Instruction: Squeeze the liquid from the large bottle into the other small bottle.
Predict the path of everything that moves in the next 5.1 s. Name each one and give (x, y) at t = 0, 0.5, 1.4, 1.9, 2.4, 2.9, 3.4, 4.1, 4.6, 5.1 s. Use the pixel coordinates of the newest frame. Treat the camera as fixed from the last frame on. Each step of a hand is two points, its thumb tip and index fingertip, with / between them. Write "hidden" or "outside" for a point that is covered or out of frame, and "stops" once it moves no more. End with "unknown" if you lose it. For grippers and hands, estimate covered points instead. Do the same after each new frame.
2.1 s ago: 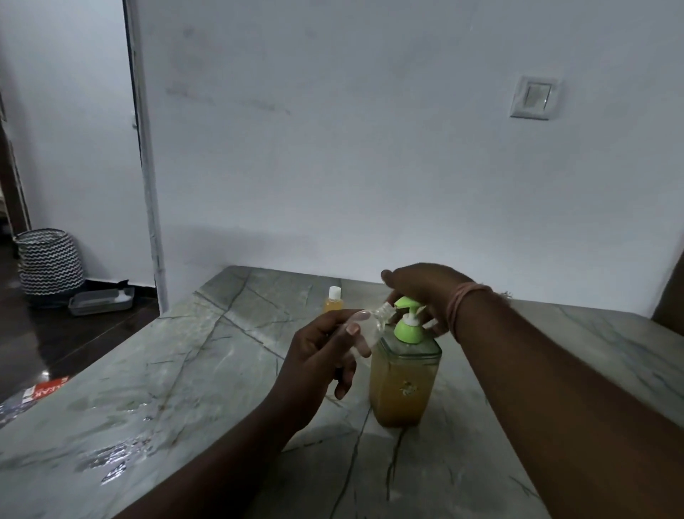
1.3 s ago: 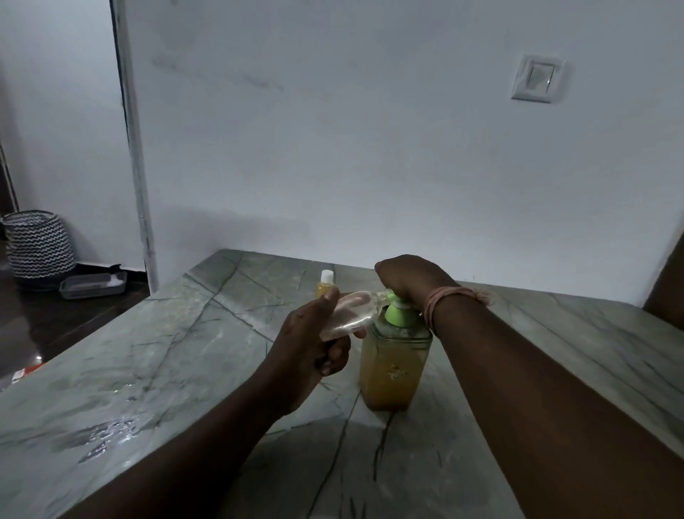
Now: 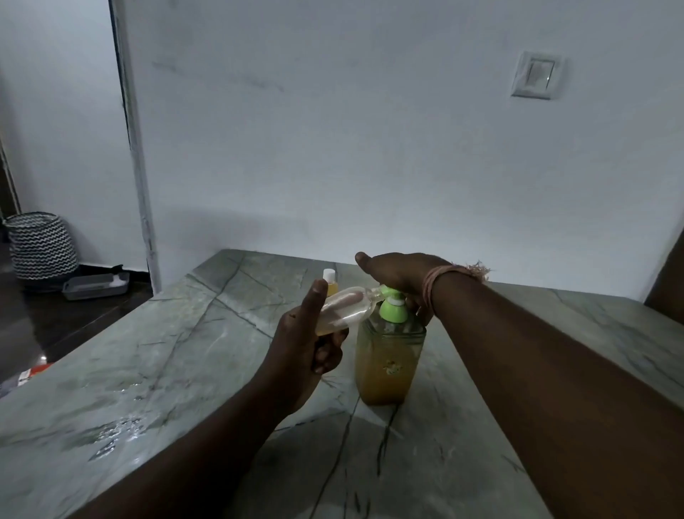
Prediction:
left hand: (324, 287)/(358, 302) (330, 288)/(357, 301) (341, 305)/(356, 313) (341, 306)/(356, 313) (339, 304)/(355, 312) (339, 302)/(354, 307) (341, 304)/(356, 314) (345, 302)/(357, 315) (340, 305)/(356, 312) (345, 301)/(359, 312)
right hand: (363, 250)/(377, 263) (362, 247)/(377, 265) (366, 249)/(377, 267) (364, 249)/(378, 266) (365, 247)/(381, 264) (375, 233)/(381, 262) (375, 237)/(378, 252) (370, 241)/(388, 259) stops

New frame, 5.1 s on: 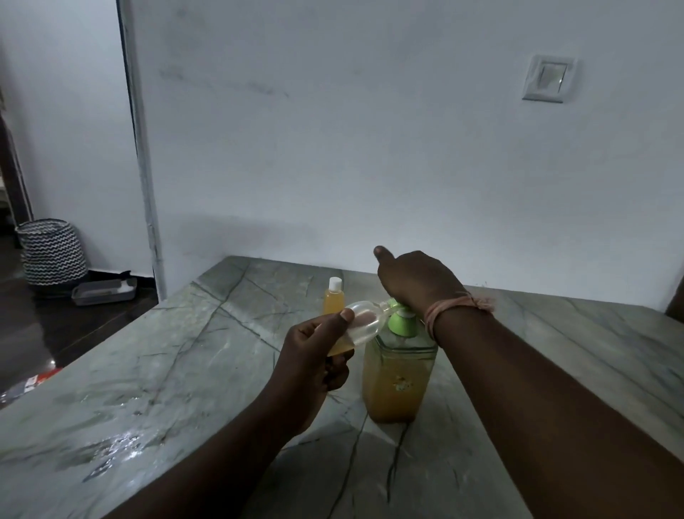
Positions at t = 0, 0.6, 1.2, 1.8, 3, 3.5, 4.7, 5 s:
right hand: (377, 249)/(394, 274) (374, 258)/(389, 280) (381, 268)/(395, 283) (384, 268)/(394, 284) (385, 271)/(394, 286) (380, 262)/(394, 283) (379, 262)/(391, 284) (374, 263)/(391, 277)

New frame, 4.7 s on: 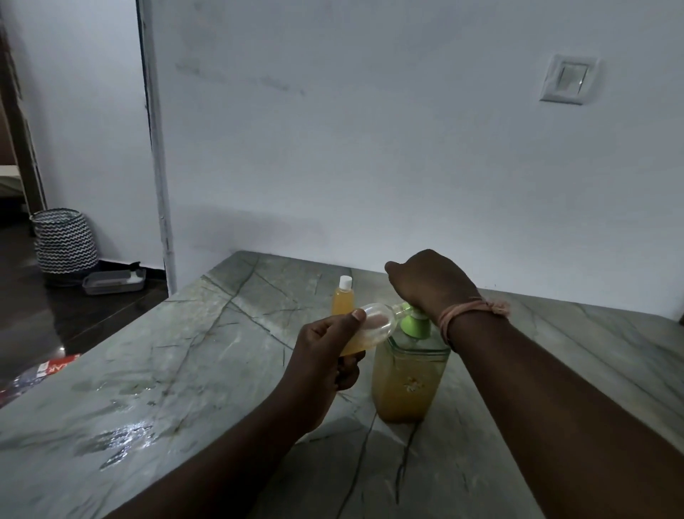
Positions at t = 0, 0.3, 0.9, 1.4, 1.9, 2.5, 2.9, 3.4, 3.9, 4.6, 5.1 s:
right hand: (394, 262)/(406, 284) (389, 263)/(406, 277) (391, 265)/(405, 286) (392, 264)/(406, 285) (393, 266)/(406, 285) (390, 255)/(410, 272) (391, 254)/(410, 272) (389, 256)/(407, 270) (395, 251)/(409, 272) (388, 256)/(405, 271) (389, 253)/(407, 267)

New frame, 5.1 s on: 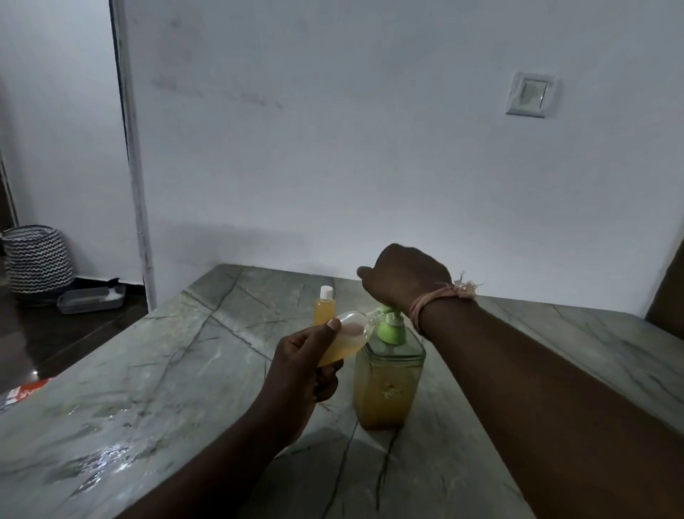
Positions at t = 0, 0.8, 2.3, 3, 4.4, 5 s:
left hand: (335, 326)/(356, 337) (336, 327)/(354, 339) (337, 325)/(351, 340) (321, 315)/(356, 336) (332, 319)/(355, 334) (332, 320)/(354, 337)
right hand: (364, 263)/(382, 276) (362, 263)/(383, 278) (366, 270)/(382, 291) (363, 270)/(382, 284) (367, 266)/(383, 286) (369, 272)/(383, 291)

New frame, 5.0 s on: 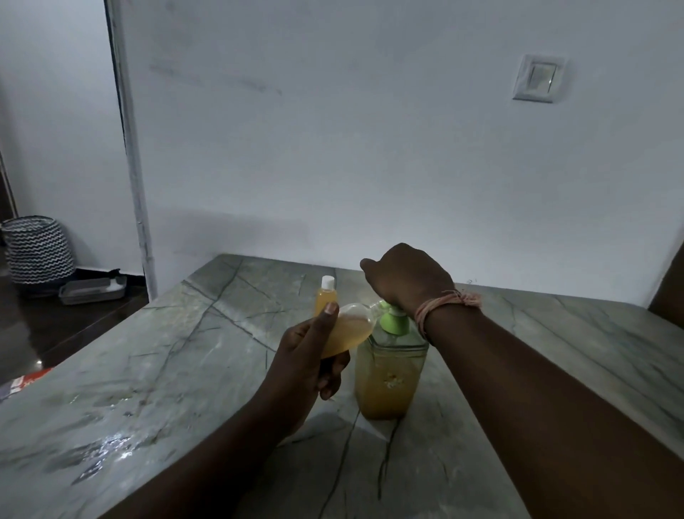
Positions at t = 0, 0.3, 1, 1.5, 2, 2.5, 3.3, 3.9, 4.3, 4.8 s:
right hand: (370, 261)/(385, 280) (363, 252)/(384, 273) (363, 254)/(386, 273) (360, 251)/(382, 266) (364, 250)/(388, 264) (366, 254)/(385, 275) (361, 248)/(382, 265) (362, 262)/(380, 277) (364, 264)/(381, 279) (364, 272)/(380, 283)

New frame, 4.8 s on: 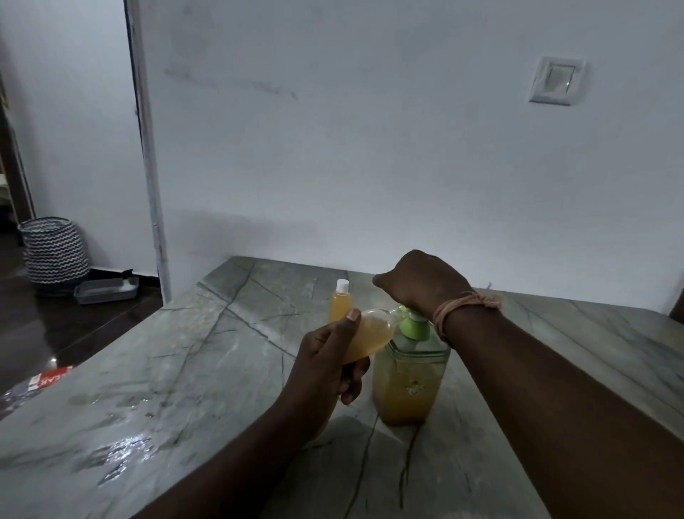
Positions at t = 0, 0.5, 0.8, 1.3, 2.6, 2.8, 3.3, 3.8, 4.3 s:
right hand: (383, 277)/(399, 288) (381, 267)/(401, 281) (382, 262)/(403, 278) (382, 259)/(403, 277) (389, 264)/(404, 285) (385, 266)/(404, 279) (385, 265)/(403, 278) (388, 259)/(405, 278) (401, 238)/(414, 264)

